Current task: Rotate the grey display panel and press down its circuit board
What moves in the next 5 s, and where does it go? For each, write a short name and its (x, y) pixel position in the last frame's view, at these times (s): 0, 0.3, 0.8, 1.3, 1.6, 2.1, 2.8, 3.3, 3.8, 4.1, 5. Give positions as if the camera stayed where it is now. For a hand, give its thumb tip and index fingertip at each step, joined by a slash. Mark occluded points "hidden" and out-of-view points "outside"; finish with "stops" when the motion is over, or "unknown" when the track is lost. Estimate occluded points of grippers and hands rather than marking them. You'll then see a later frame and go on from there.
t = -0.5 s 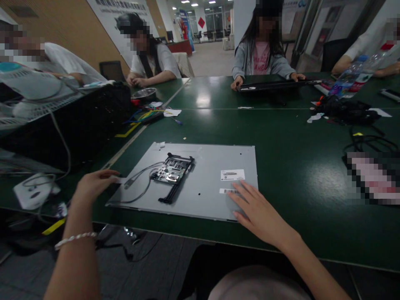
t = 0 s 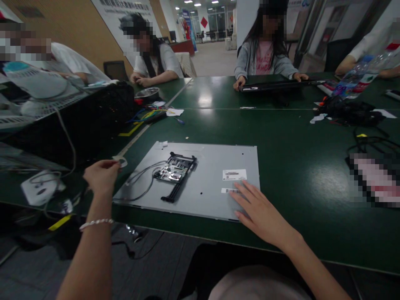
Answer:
grey display panel: (192, 178) (192, 178) (192, 178) (192, 178) (192, 178) (192, 178) (194, 183) (198, 186) (202, 187) (205, 188) (221, 190)
long white tape strip: hidden (137, 162) (121, 168) stops
short white tape piece: (164, 144) (164, 144) (165, 145) (154, 151) (146, 155) (132, 161) hidden hidden hidden hidden (110, 165)
right hand: (239, 213)/(230, 194) (239, 214)/(230, 195) (240, 216)/(231, 197) (240, 217)/(230, 197) (240, 220)/(230, 199) (242, 225)/(232, 203) (275, 193)/(272, 171) (281, 191)/(283, 170) (285, 195)/(284, 174) (291, 193)/(291, 174) (294, 198)/(292, 183)

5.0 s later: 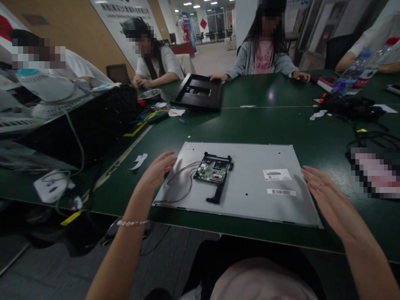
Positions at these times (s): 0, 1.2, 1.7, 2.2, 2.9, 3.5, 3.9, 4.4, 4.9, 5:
grey display panel: (236, 181) (246, 183) (248, 184) (250, 185) (253, 189) stops
green circuit board in black bracket with cables: (212, 171) (212, 171) (212, 171) (212, 171) (212, 171) (221, 182) (237, 183) (246, 182) (250, 182) (250, 181)
right hand: (312, 181)/(307, 170) (322, 182)/(318, 172) unknown

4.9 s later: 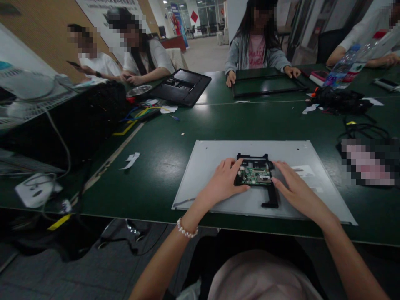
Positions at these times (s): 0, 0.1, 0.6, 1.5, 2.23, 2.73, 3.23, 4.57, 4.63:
short white tape piece: (132, 157) (132, 157) (132, 157) (132, 157) (132, 157) (132, 154) (131, 154) (246, 152) (247, 151)
left hand: (248, 187)/(243, 160) (243, 184)/(237, 157) (229, 182)/(225, 160) (233, 190)/(227, 163) (154, 157)/(153, 154) (133, 152)/(128, 155) (135, 149)/(129, 159) (248, 158)/(246, 154) (249, 158)/(246, 153)
right hand: (274, 180)/(273, 163) (274, 180)/(273, 163) (270, 187)/(271, 167) (264, 184)/(263, 169) (270, 177)/(268, 164) (272, 174)/(270, 162) (270, 177)/(269, 163) (273, 178)/(272, 165) (273, 178)/(272, 165)

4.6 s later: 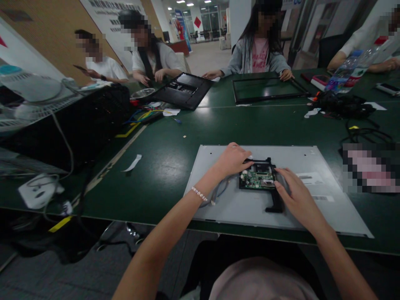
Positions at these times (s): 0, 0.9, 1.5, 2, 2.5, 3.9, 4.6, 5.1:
long white tape strip: (132, 164) (132, 164) (132, 164) (132, 164) (118, 167) (212, 200) (214, 194) (217, 190)
left hand: (252, 163)/(249, 158) (252, 160)/(248, 161) (250, 160)/(246, 161) (183, 138)/(187, 136) (129, 154)/(130, 154) (208, 185)/(210, 186) (212, 197)/(217, 186) (217, 198)/(222, 187)
right hand: (276, 184)/(275, 171) (275, 185)/(273, 171) (275, 183)/(274, 169) (273, 183)/(274, 167) (267, 189)/(268, 172) (231, 214)/(218, 203) (228, 208)/(218, 202) (230, 204)/(223, 202)

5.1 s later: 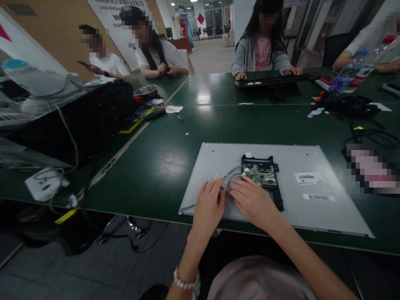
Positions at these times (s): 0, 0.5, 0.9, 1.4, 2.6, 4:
long white tape strip: (223, 183) (226, 179) (229, 177) (229, 176) (205, 166) (205, 166)
left hand: (222, 191)/(227, 181) (225, 186)/(227, 179) (227, 185)/(228, 177) (226, 185)/(229, 180) (238, 181)/(229, 167) (209, 170)/(201, 163)
right hand: (235, 197)/(228, 196) (234, 208)/(227, 196) (237, 206)/(228, 195) (238, 205)/(230, 195) (318, 174)/(313, 163) unknown

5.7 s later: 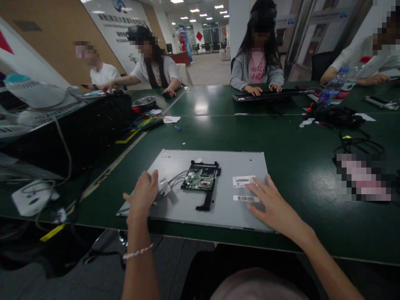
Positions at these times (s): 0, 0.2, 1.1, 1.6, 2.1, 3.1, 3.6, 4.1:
long white tape strip: (164, 187) (164, 187) (164, 187) (164, 187) (158, 183) (132, 168) (132, 168) hidden
left hand: (156, 172)/(154, 175) (156, 171)/(154, 176) (213, 186)/(204, 172) (198, 183)/(192, 174) (149, 182)/(152, 178) (192, 163)/(196, 162) unknown
right hand: (250, 206)/(246, 187) (247, 209)/(243, 188) (245, 209)/(240, 189) stops

